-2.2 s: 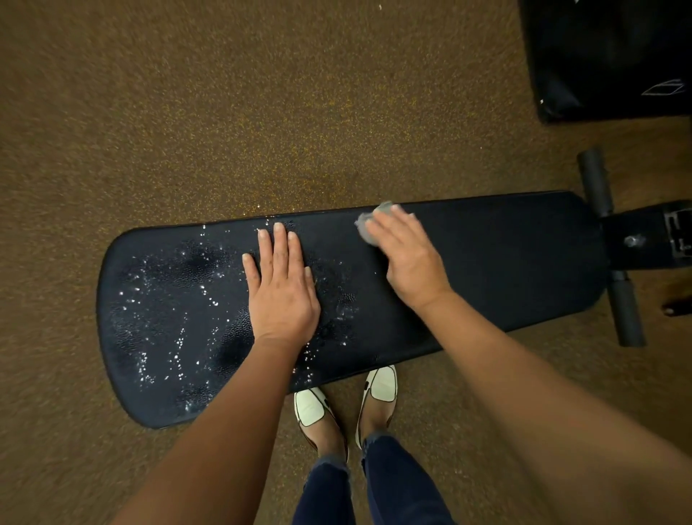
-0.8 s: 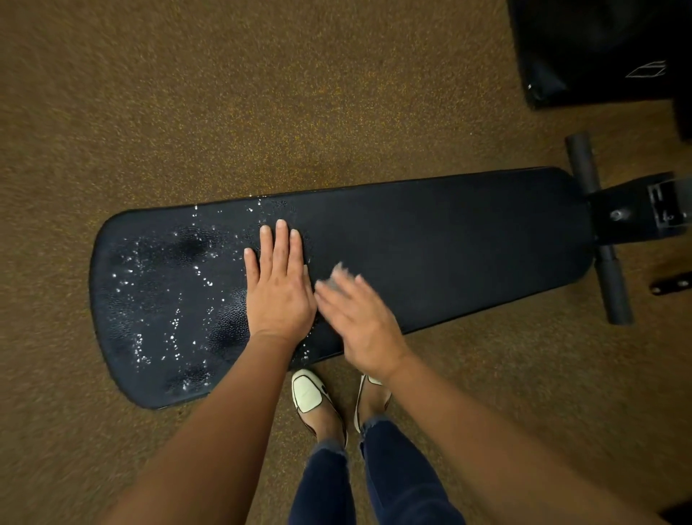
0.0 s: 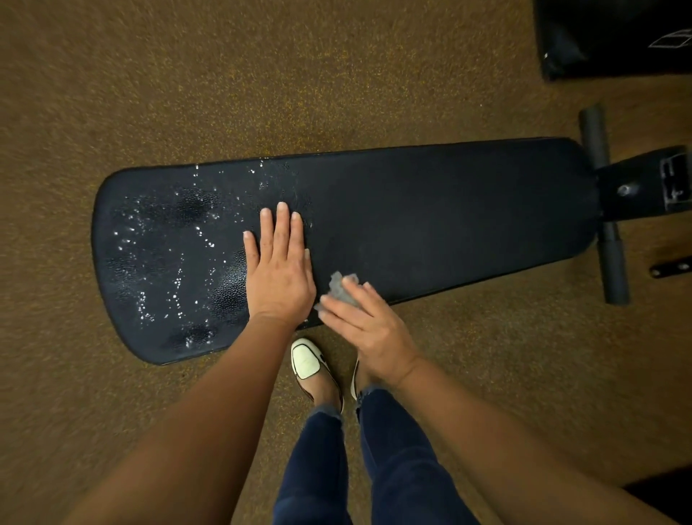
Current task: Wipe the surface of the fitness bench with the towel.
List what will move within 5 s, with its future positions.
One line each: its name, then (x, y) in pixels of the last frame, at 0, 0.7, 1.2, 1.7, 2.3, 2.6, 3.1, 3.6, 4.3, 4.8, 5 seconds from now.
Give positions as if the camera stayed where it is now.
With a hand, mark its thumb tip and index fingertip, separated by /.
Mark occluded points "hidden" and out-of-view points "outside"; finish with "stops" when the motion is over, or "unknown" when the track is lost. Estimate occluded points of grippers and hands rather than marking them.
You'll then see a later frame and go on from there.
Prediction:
small gray towel: (341, 294) (340, 252) (334, 243) (297, 245) (272, 225) (268, 211) (237, 162) (289, 181) (253, 172) (237, 154) (301, 159)
left hand: (302, 250)/(288, 214) (303, 251)/(289, 215) (302, 215)/(313, 205) (276, 197)/(277, 205) (317, 238)/(296, 205) (310, 229)/(303, 201) (252, 191)/(248, 155) (304, 208)/(305, 176) (256, 201)/(262, 169) (254, 182)/(244, 146) (308, 187)/(315, 159)
right hand: (355, 317)/(326, 305) (350, 275)/(324, 257) (334, 221)/(336, 200) (312, 229)/(312, 239) (339, 232)/(337, 217) (330, 206)/(332, 171) (336, 187)/(341, 150) (333, 176)/(334, 141) (336, 173)/(337, 143) (339, 172)/(344, 147) (342, 172)/(344, 147)

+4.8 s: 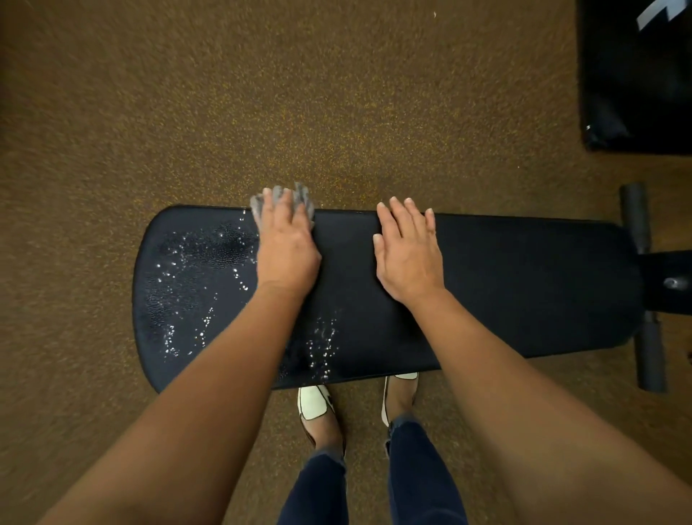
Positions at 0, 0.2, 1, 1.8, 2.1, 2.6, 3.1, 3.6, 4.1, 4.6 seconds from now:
small gray towel: (283, 205) (344, 217) (317, 195) (277, 209) (301, 232) (289, 231) (256, 227) (290, 244) (351, 295) (333, 302)
left hand: (295, 233)/(290, 197) (347, 244)/(356, 216) (332, 185)/(319, 196) (274, 249)/(291, 211) (313, 254)/(323, 226) (284, 265)/(306, 227) (264, 268)/(271, 223) (304, 283)/(312, 244) (361, 329)/(371, 295) (343, 341)/(352, 300)
right hand: (379, 233)/(386, 208) (382, 233)/(385, 208) (376, 250)/(389, 217) stops

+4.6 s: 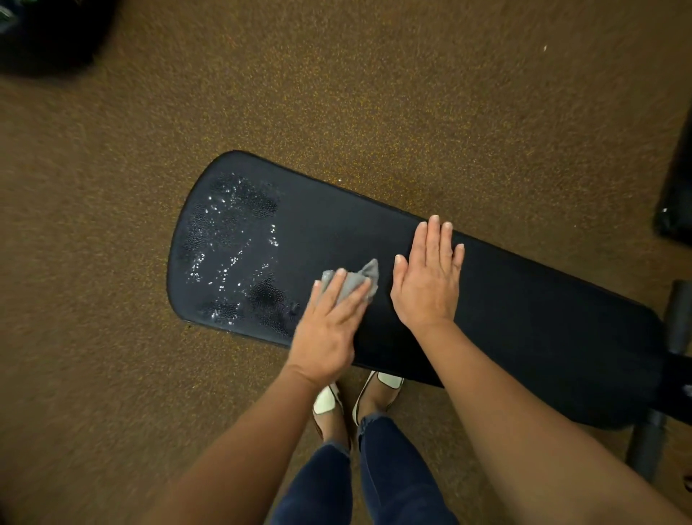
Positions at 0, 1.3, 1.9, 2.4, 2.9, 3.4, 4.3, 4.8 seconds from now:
small gray towel: (349, 285) (280, 258) (313, 283) (307, 260) (285, 285) (342, 302) (359, 309) (340, 308)
left hand: (346, 323)/(367, 289) (304, 280)/(292, 258) (340, 305)/(302, 257) (323, 277)/(313, 249) (285, 317)/(283, 280) (340, 339)/(353, 301) (346, 343)/(363, 307) (328, 342)/(343, 303)

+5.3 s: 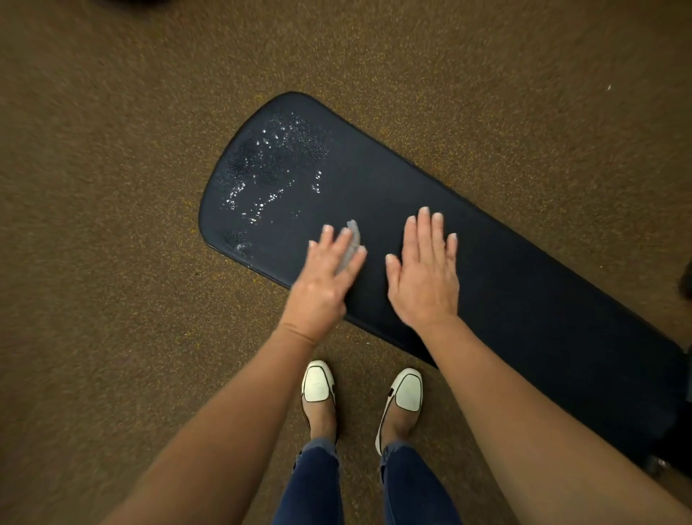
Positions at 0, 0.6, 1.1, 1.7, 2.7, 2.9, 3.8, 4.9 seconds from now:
small gray towel: (345, 248) (262, 196) (283, 211) (345, 247) (318, 225) (277, 220) (207, 197) (218, 180)
left hand: (334, 278)/(358, 246) (247, 229)/(261, 194) (281, 250)/(299, 217) (335, 289)/(358, 254) (307, 254)/(331, 216) (257, 251)/(278, 218) (194, 234)/(211, 193) (211, 219)/(224, 186)
right hand: (394, 253)/(419, 217) (393, 254)/(416, 220) (393, 254)/(417, 220) (391, 253)/(416, 221) (354, 231)/(371, 193) stops

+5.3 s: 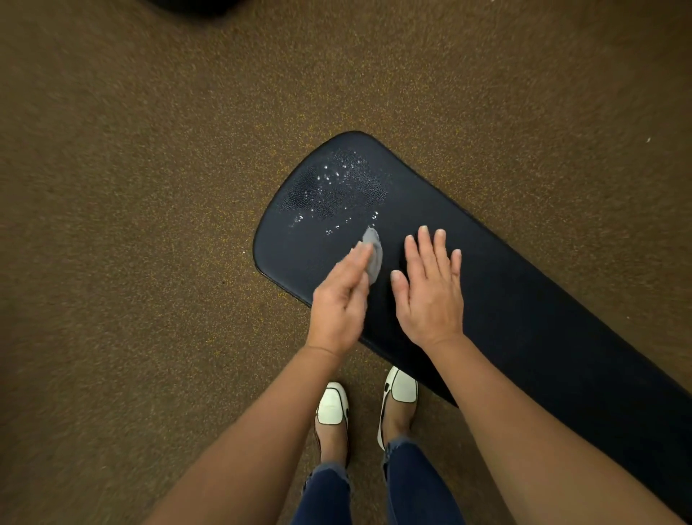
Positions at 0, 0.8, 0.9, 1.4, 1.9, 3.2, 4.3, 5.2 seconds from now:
small gray towel: (369, 257) (353, 255) (360, 253) (380, 221) (379, 190) (341, 182) (328, 159) (315, 214)
left hand: (362, 275)/(364, 242) (341, 238)/(340, 224) (338, 235)/(338, 221) (299, 242)/(273, 220) (295, 240)/(267, 220) (293, 242)/(268, 223) (293, 243)/(268, 223) (284, 246)/(262, 225)
right hand: (398, 268)/(412, 236) (364, 229)/(377, 194) (371, 223)/(379, 194) (341, 242)/(366, 204) (380, 219)/(380, 186) (344, 223)/(329, 202) (338, 180)/(324, 172) (340, 227)/(325, 223)

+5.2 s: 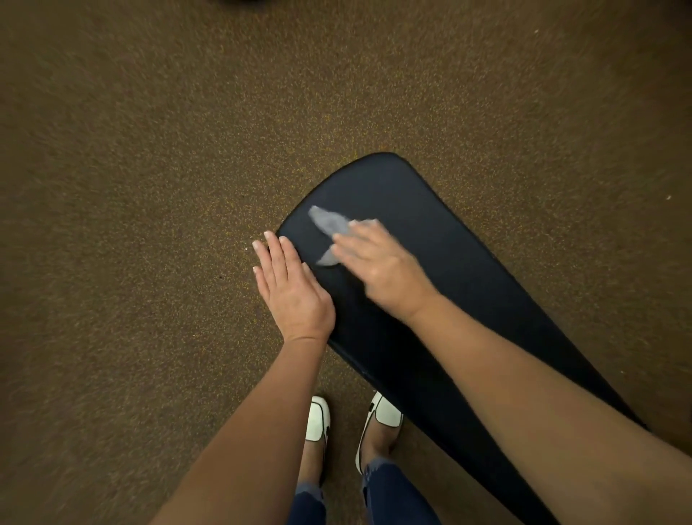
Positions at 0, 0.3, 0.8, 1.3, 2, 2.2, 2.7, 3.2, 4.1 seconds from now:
small gray towel: (336, 235) (326, 242) (360, 202) (394, 160) (345, 165) (329, 167) (308, 185) (342, 158) (428, 176)
left hand: (298, 265)/(277, 238) (300, 267)/(276, 238) (306, 267)/(287, 233) (312, 270)/(298, 233) (311, 254)/(292, 219) (314, 256)/(297, 222) (312, 250)/(291, 219) (322, 222)/(303, 195) (320, 225)/(304, 199)
right hand: (361, 253)/(344, 246) (330, 264)/(320, 262) (383, 217)/(362, 207) (396, 185)/(381, 162) (371, 180)/(346, 171) (323, 189)/(315, 189) (298, 178)/(294, 181) (357, 154)/(344, 150) (432, 181)/(433, 167)

